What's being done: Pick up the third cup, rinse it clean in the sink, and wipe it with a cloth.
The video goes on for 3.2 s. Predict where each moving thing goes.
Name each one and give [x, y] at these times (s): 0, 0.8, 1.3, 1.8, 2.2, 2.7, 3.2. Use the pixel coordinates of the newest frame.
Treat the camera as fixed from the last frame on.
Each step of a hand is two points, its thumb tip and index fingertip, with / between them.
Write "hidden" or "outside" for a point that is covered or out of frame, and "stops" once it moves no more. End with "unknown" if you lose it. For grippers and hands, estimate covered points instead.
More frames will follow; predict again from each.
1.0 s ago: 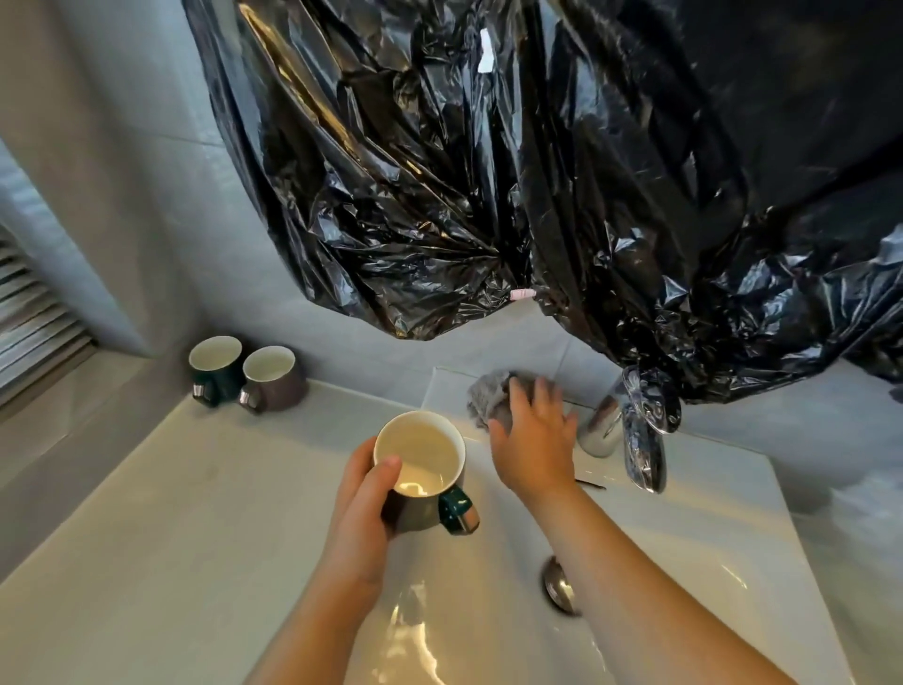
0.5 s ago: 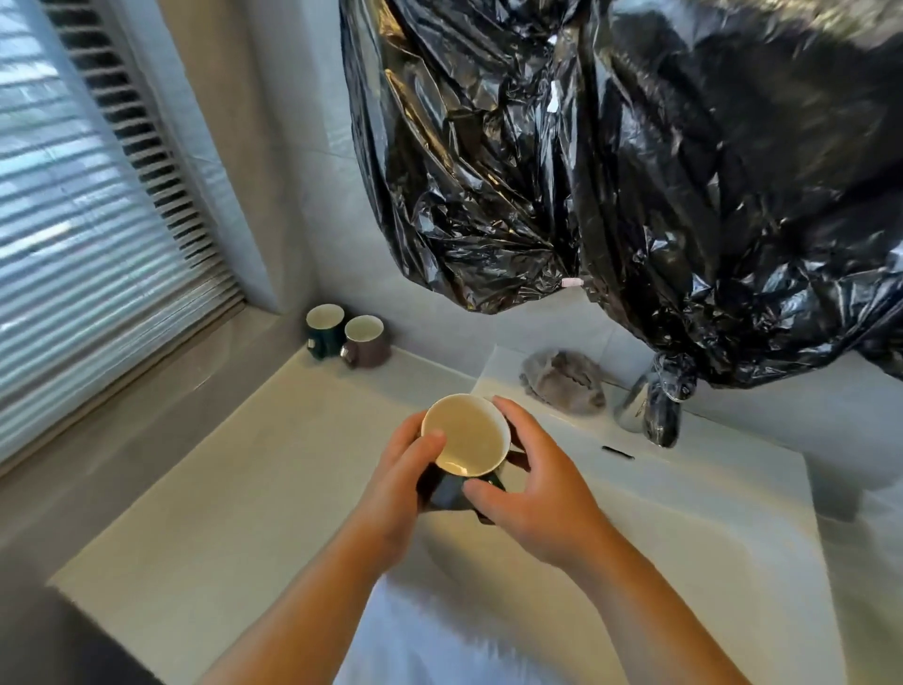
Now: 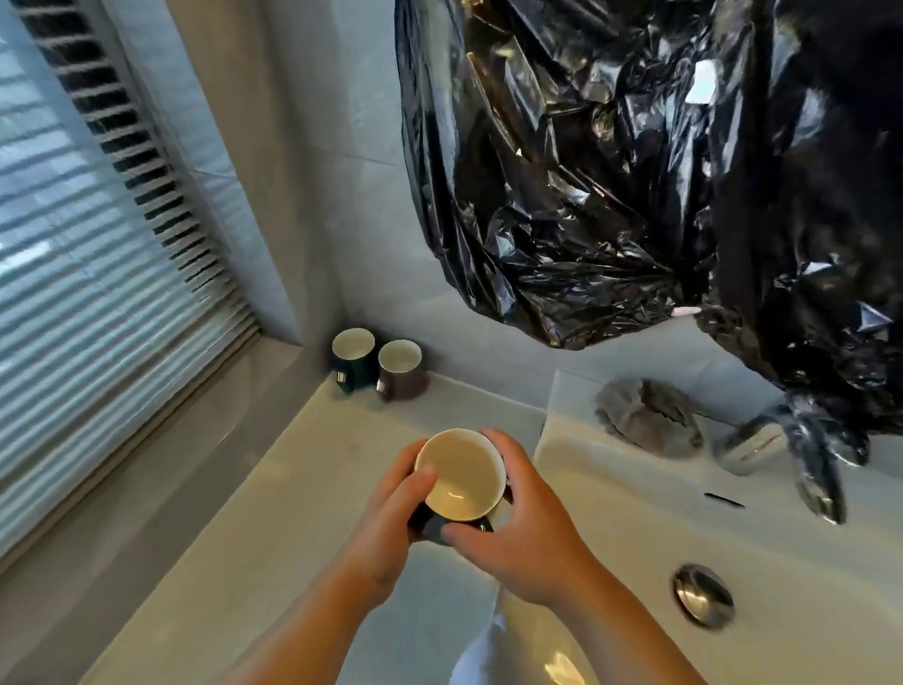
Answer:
dark green mug with white inside: [460, 486] [419, 392] [441, 383] [444, 377] [453, 370] [436, 373] [451, 384]
left hand: [439, 469]/[454, 450] [346, 369]/[341, 369] [349, 362]/[338, 355] [349, 361]/[342, 353] [342, 361]/[348, 344] stops
right hand: [432, 531]/[465, 432] [399, 404]/[441, 377] [423, 385]/[469, 369] [426, 382]/[478, 363] [376, 366]/[413, 344] [419, 356]/[443, 346] [437, 390]/[471, 360]

